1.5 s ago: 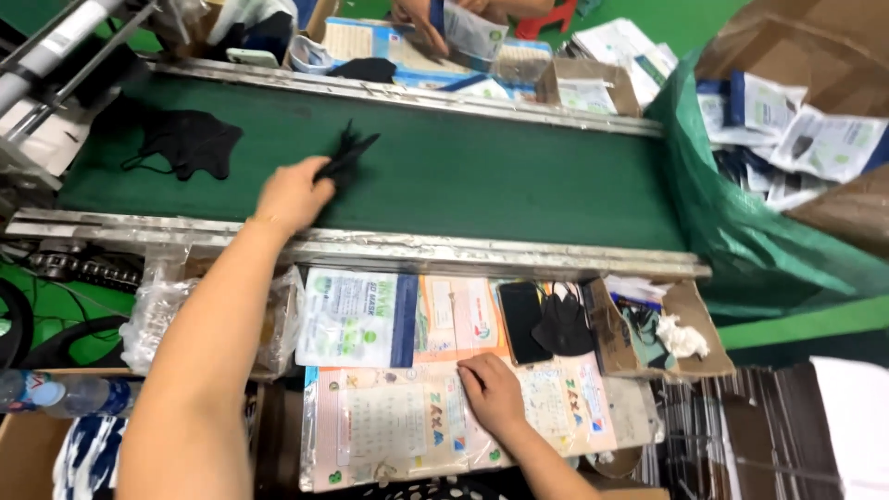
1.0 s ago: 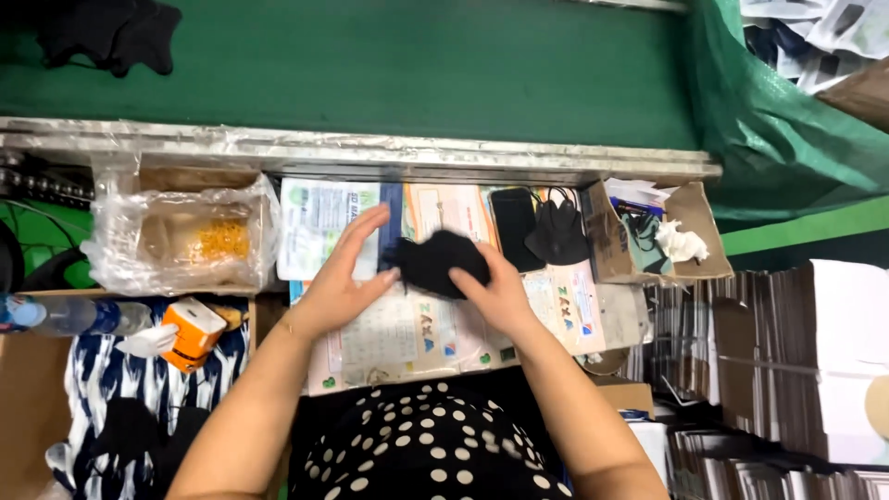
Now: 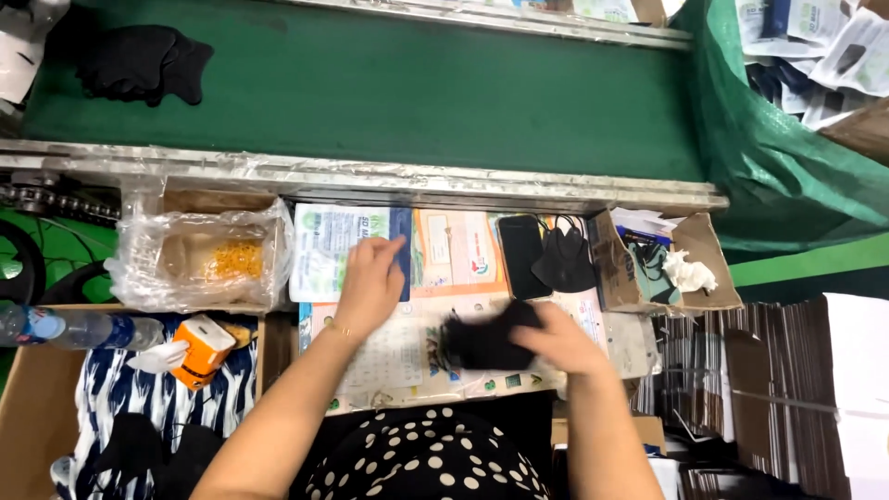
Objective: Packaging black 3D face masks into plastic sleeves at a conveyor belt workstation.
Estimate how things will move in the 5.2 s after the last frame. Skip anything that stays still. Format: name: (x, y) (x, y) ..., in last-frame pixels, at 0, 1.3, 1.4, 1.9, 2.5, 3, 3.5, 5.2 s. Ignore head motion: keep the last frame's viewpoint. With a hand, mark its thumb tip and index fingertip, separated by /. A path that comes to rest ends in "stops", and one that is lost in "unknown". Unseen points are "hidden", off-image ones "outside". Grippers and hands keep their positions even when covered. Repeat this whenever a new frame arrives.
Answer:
stack of black masks: (489, 340) (450, 282) (456, 290) (453, 296) hidden hidden hidden hidden
plastic mask sleeve with blue top: (347, 251) (378, 263) (387, 280) (407, 342) (419, 378) (415, 384) (416, 378) hidden
left hand: (403, 277)/(413, 245) (427, 291)/(415, 291) (433, 294)/(422, 296) (429, 287)/(418, 283) (451, 336)/(448, 328) (445, 341)/(436, 332) (433, 336)/(415, 333) unknown
right hand: (531, 338)/(513, 330) (443, 293)/(446, 279) (445, 312)/(443, 298) (464, 327)/(453, 311) (461, 337)/(457, 323) (456, 335)/(454, 332) (465, 341)/(470, 342) (504, 425)/(503, 391)

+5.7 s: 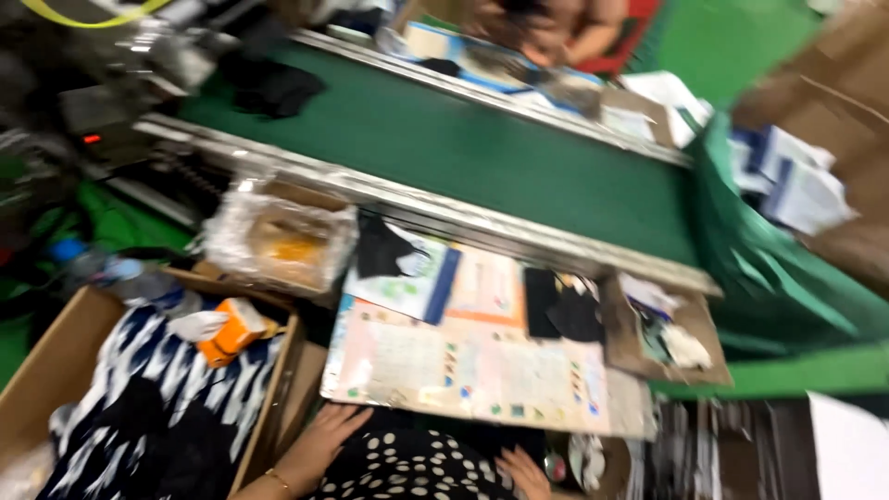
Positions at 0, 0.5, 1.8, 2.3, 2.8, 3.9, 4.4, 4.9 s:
single black mask: (381, 247) (381, 247) (511, 341) (508, 357) (507, 359) hidden hidden hidden
stack of black masks: (275, 86) (275, 86) (275, 86) (275, 86) (409, 128) (494, 300) (501, 300) (503, 300)
left hand: (339, 447)/(370, 411) (349, 370)/(347, 363) (453, 377)/(452, 338) (413, 199)/(404, 151) (389, 162)/(391, 148) (435, 319)/(446, 305) (453, 348)/(456, 305) (441, 335)/(450, 304)
right hand: (508, 474)/(501, 457) (501, 385)/(497, 374) (525, 343)/(518, 334) (522, 362)/(519, 356) (519, 367)/(517, 358) (490, 343)/(503, 330) (497, 344)/(507, 334) (499, 344)/(507, 334)

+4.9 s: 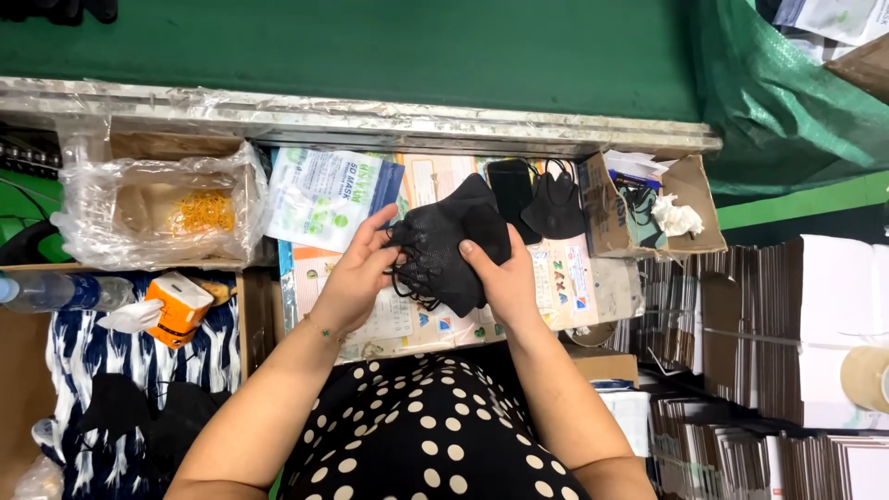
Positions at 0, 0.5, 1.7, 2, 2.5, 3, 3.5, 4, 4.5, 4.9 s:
stack of black masks: (450, 246) (450, 249) (461, 246) (510, 260) (520, 254) (498, 231) (463, 260) (485, 253) (452, 242) (440, 241)
left hand: (394, 253)/(397, 209) (394, 249)/(399, 214) (448, 313)/(430, 297) (414, 285)/(409, 268) (480, 308)/(484, 276) (514, 320)/(529, 266) (523, 276)/(511, 255) (430, 190)/(428, 167) (431, 269)/(428, 196) (412, 258)/(428, 204)
right hand: (464, 246)/(472, 228) (464, 248)/(472, 227) (479, 246)/(481, 229) (506, 246)/(475, 233) (499, 248)/(473, 257) (491, 247)/(466, 274) (463, 241)/(447, 288) (472, 228)/(454, 228) (450, 261)/(472, 219) (432, 266)/(445, 224)

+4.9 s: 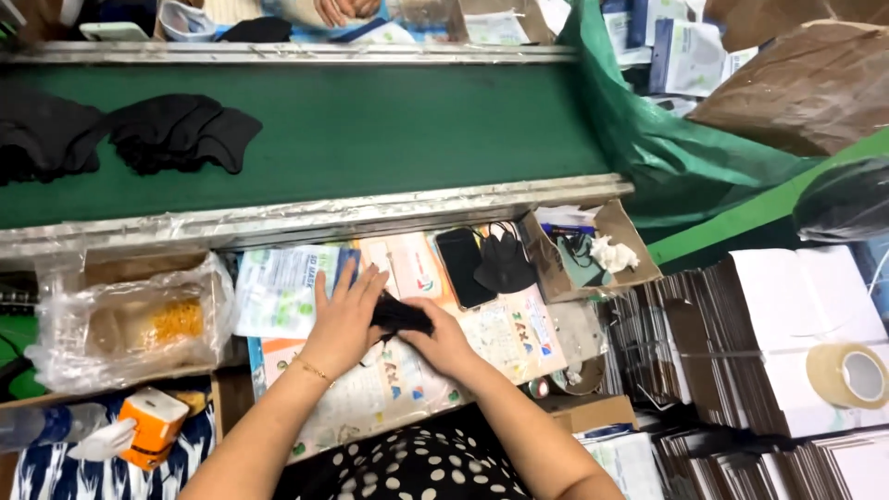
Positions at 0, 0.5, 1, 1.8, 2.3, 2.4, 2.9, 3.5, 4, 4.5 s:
stack of black masks: (400, 315) (582, 368) (446, 303) (418, 302) (410, 313) (406, 302) hidden hidden hidden hidden
plastic mask sleeve with blue top: (292, 289) (270, 287) (285, 287) (309, 296) (350, 364) (359, 367) (371, 351) (363, 403) (357, 405) (340, 362)
left hand: (380, 336)/(387, 284) (332, 305)/(330, 280) (343, 279)/(330, 277) (378, 318)/(368, 311) (369, 310)/(360, 305) (363, 308)/(358, 309) (373, 319)/(367, 317) (388, 353)/(384, 344) (374, 358)/(371, 353) (340, 332)/(338, 329)
right hand: (399, 341)/(406, 300) (454, 316)/(451, 299) (469, 289)/(480, 280) (405, 298)/(409, 290) (411, 342)/(402, 325) (414, 340)/(404, 329) (403, 351)/(398, 329) (397, 350)/(394, 337) (390, 355)/(390, 347) (397, 333)/(409, 329)

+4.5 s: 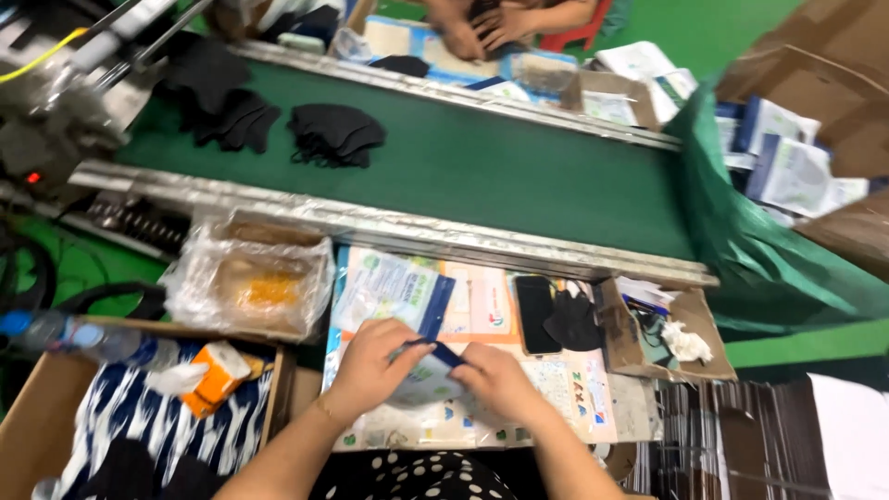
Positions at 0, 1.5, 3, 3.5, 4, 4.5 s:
stack of black masks: (335, 133) (456, 354) (462, 365) (453, 359) (462, 352) hidden
plastic mask sleeve with blue top: (393, 293) (393, 293) (383, 309) (416, 306) (420, 352) (418, 380)
left hand: (420, 348)/(417, 345) (425, 390)/(449, 323) (417, 334)/(416, 320) (447, 354)/(436, 343) (442, 337)/(435, 321) (460, 344)/(456, 339)
right hand: (459, 369)/(470, 368) (455, 378)/(471, 339) (473, 396)/(471, 361) (451, 364)/(456, 350) (452, 378)/(448, 368) (450, 398)/(444, 385)

